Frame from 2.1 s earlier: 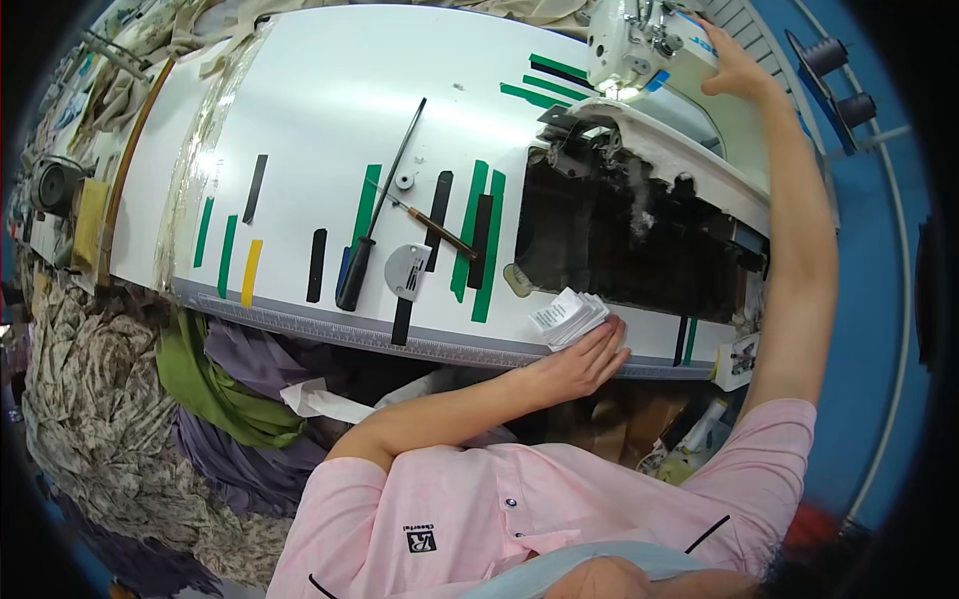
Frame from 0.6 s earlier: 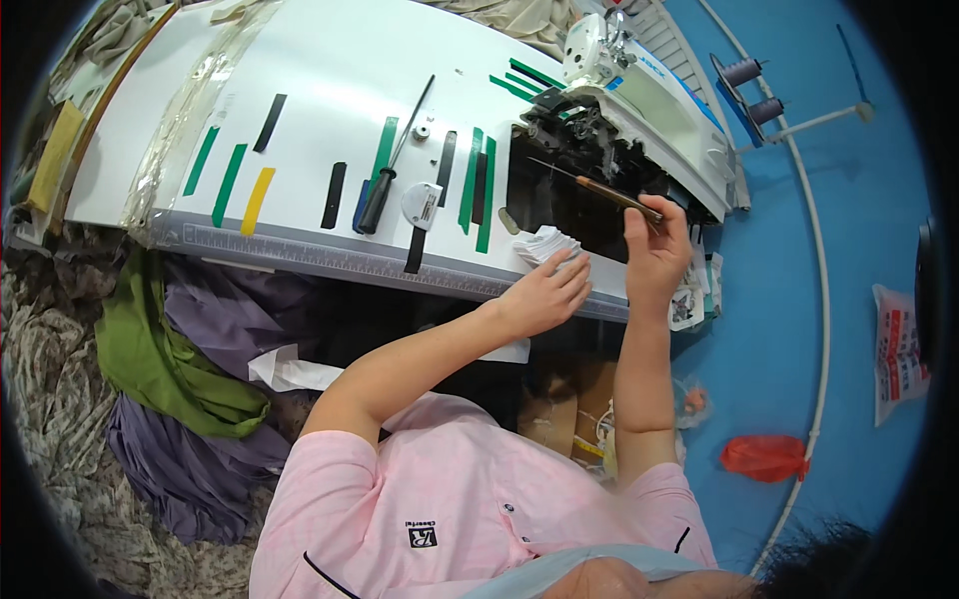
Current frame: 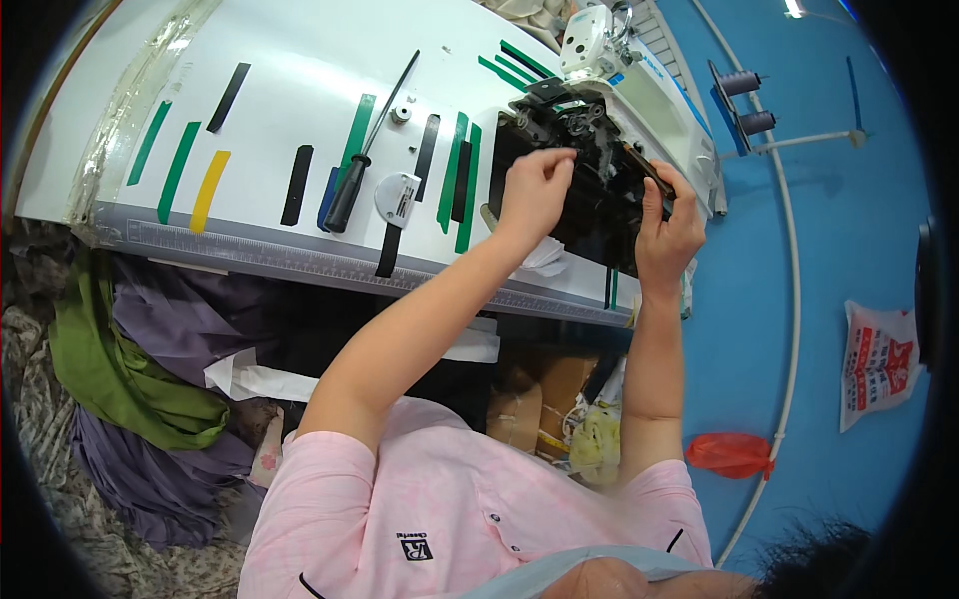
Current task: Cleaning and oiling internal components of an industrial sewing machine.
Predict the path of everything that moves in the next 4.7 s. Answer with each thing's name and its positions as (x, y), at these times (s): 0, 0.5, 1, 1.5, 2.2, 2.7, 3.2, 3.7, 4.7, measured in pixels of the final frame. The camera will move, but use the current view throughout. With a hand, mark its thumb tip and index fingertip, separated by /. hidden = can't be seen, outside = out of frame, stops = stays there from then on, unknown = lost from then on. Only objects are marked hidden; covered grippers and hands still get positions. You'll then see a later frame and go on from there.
small brown-handled screwdriver: (635, 157) (627, 150) (639, 140) (606, 125) (643, 151) (639, 152) (643, 149) (614, 243) (603, 182)
clump of gray lint: hidden hidden hidden hidden hidden (599, 141) (603, 157) (588, 189) (577, 137)
left hand: (574, 165)/(575, 156) (589, 123)/(588, 127) (561, 118)/(564, 123) (577, 100)/(579, 111) (579, 146)/(578, 140) (599, 138)/(595, 136) (595, 150)/(593, 153) (584, 182)/(583, 185) (574, 117)/(591, 129)
right hand: (646, 179)/(661, 169) (644, 175)/(654, 167) (660, 166)/(676, 155) (606, 132)/(610, 116) (659, 170)/(668, 157) (666, 162)/(672, 152) (669, 159)/(675, 149) (646, 272)/(661, 263) (607, 218)/(616, 205)

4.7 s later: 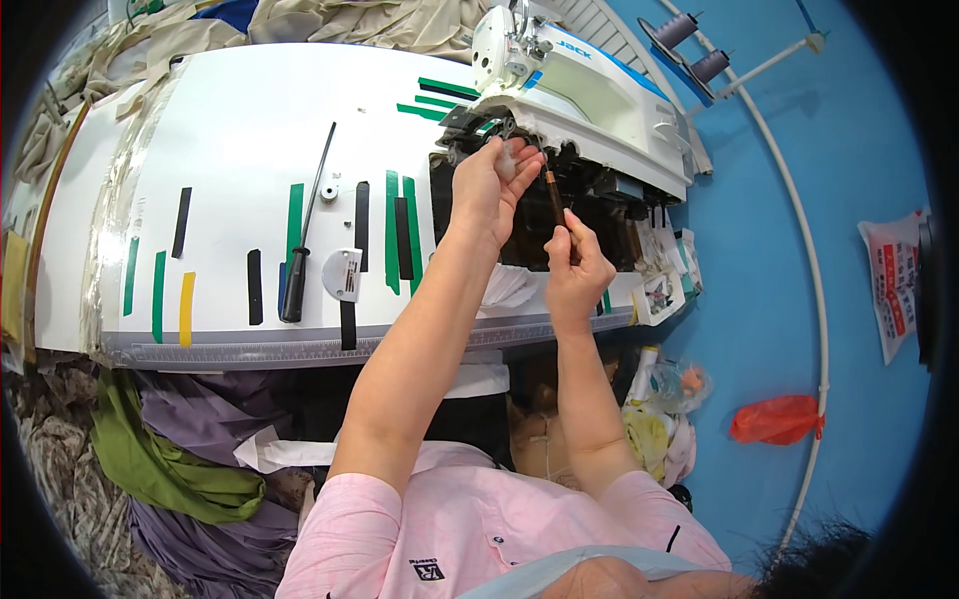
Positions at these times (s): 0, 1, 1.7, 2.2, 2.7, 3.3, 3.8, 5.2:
small brown-handled screwdriver: (553, 189) (554, 214) (523, 204) (536, 167) (531, 159) (538, 163) (540, 160) hidden
clump of gray lint: (505, 156) (479, 175) (478, 192) (481, 193) (488, 194) (495, 196) hidden hidden
left hand: (494, 136)/(518, 141) (482, 167)/(489, 164) (476, 188)/(479, 185) (479, 189)/(484, 187) unknown
right hand: (560, 229)/(566, 212) (585, 241)/(581, 222) (540, 222)/(535, 210) (550, 186)/(545, 176) (546, 174)/(545, 165) (554, 180)/(553, 172) (544, 170)/(545, 163) (533, 172)/(540, 165)

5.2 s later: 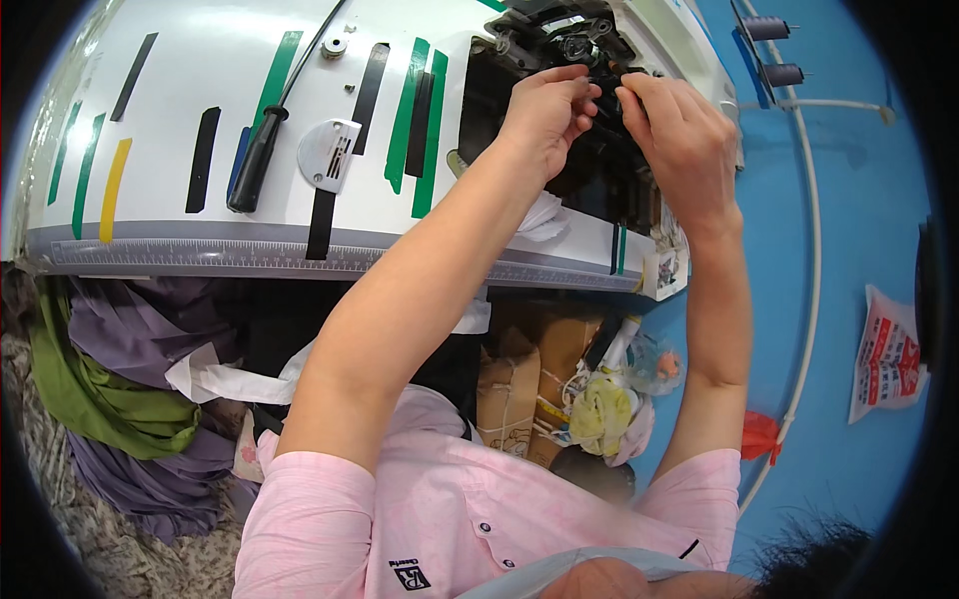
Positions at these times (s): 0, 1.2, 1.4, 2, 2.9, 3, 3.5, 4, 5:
small brown-handled screwdriver: hidden (643, 73) (671, 108) (655, 152) (649, 388) (635, 402) (595, 372) (590, 369) (566, 341)
left hand: (585, 82)/(584, 69) (570, 120)/(577, 112) (561, 122)/(568, 105) (567, 90)/(572, 96) (552, 343)/(550, 346) (538, 326)/(535, 329) (535, 259)/(524, 271) (545, 254)/(530, 256) (550, 306)/(542, 322)
right hand: (623, 89)/(636, 83) (653, 83)/(663, 87) (655, 104)/(664, 101) (685, 177)/(690, 176) (661, 421)/(660, 414) (643, 431)/(644, 425) (601, 393)/(602, 389) (595, 389)/(595, 383) (569, 353)/(575, 345)

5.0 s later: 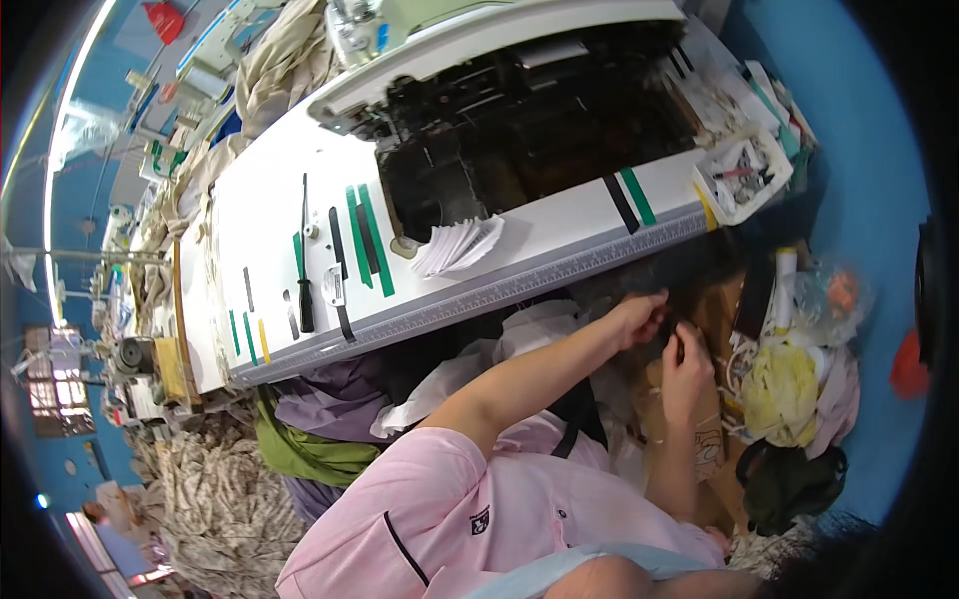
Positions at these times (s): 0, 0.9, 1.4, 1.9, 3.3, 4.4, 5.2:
small brown-handled screwdriver: (673, 326) (414, 197) (378, 141) (358, 187) (387, 152) (398, 173) (373, 158)
left hand: (664, 290)/(664, 311) (430, 277)/(427, 272) (433, 285)/(426, 277) (401, 245)/(413, 231) (399, 123)/(420, 141) (400, 186)/(419, 196) (377, 190)/(375, 187)
right hand: (680, 340)/(686, 327) (442, 194)/(423, 183) (398, 152)/(375, 147) (374, 200)/(355, 194) (401, 157)/(380, 153) (477, 162)/(432, 134) (490, 145)/(471, 131)

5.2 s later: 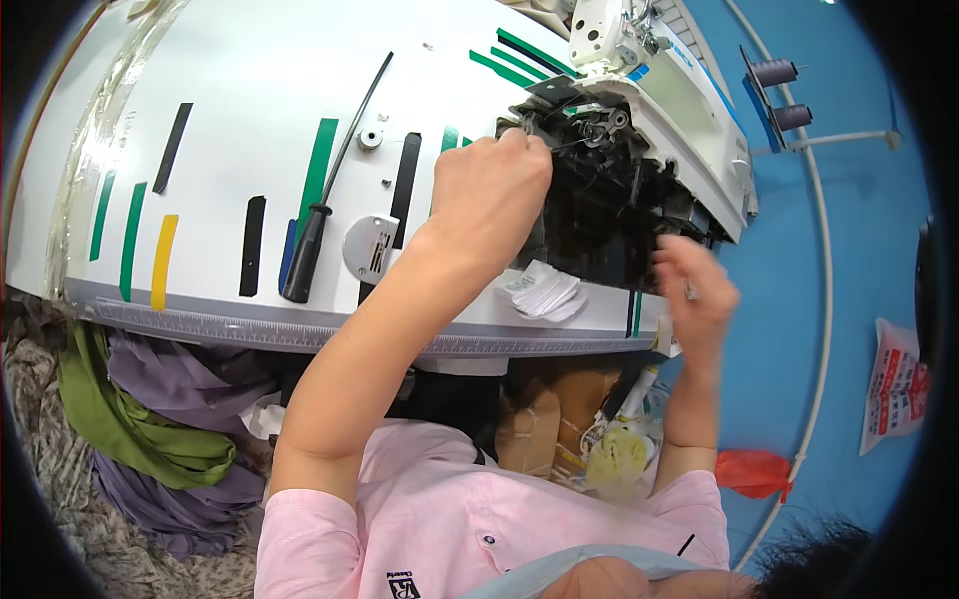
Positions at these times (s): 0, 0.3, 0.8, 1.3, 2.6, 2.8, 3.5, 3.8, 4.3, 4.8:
small brown-handled screwdriver: (551, 150) (557, 123) (554, 121) hidden (537, 113) (531, 112) (537, 133) (532, 139) (531, 141) (527, 147)
left hand: (517, 176)/(517, 171) (519, 149)/(523, 140) (512, 141)/(522, 130) (516, 137)/(531, 121) (513, 132)/(528, 115) (510, 134)/(527, 116) (497, 142)/(524, 131) (514, 147)/(524, 144) (511, 145)/(518, 139) (504, 151)/(510, 146)
right hand: (664, 259)/(664, 239) (762, 216)/(759, 208) (793, 194)/(793, 186) (795, 197)/(799, 198) (757, 184)/(749, 186) (759, 178)/(748, 180) (753, 171)/(745, 177) (757, 171)/(746, 178) (755, 182)/(748, 181) (752, 196)/(745, 200)

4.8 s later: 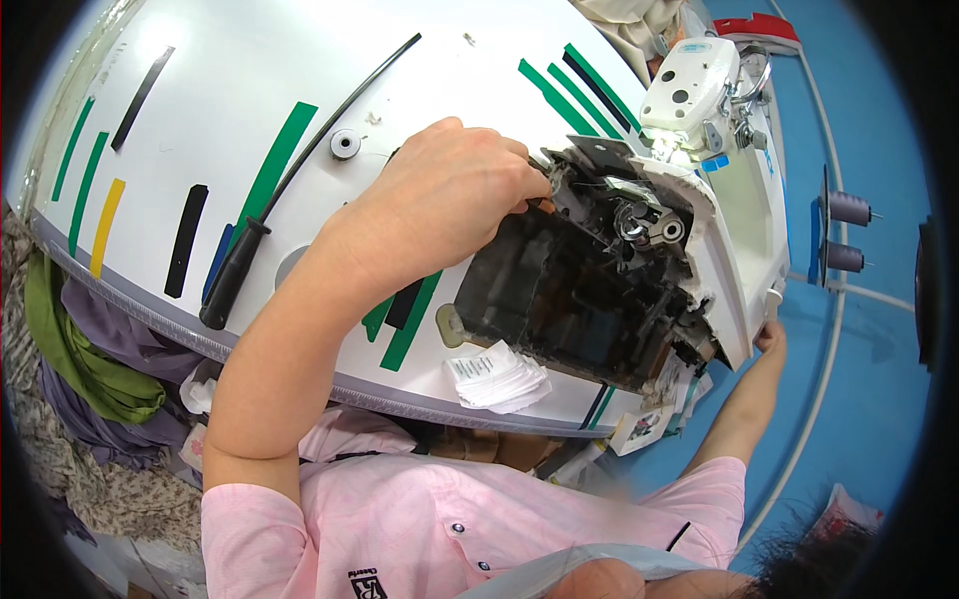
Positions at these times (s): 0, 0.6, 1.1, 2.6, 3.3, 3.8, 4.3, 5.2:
small brown-handled screwdriver: (544, 204) (538, 229) (507, 312) (554, 245) (558, 261) (533, 316) (449, 326) (408, 390)
stack of white labels: (498, 377) (498, 377) (498, 377) (498, 377) (498, 377) (498, 377) (498, 377) (445, 377)
left hand: (514, 200)/(524, 196) (504, 235)/(519, 223) (489, 334)/(498, 319) (546, 264)/(540, 243) (556, 282)/(549, 262) (512, 325)/(525, 311) (431, 337)/(443, 325) (410, 406)/(409, 395)
right hand: (758, 303)/(749, 305) (794, 346)/(779, 334) (582, 389)/(588, 369) (529, 372)/(537, 363) (528, 373)/(539, 365) (562, 391)/(578, 374) (567, 364)/(576, 350) (495, 308)/(481, 300)

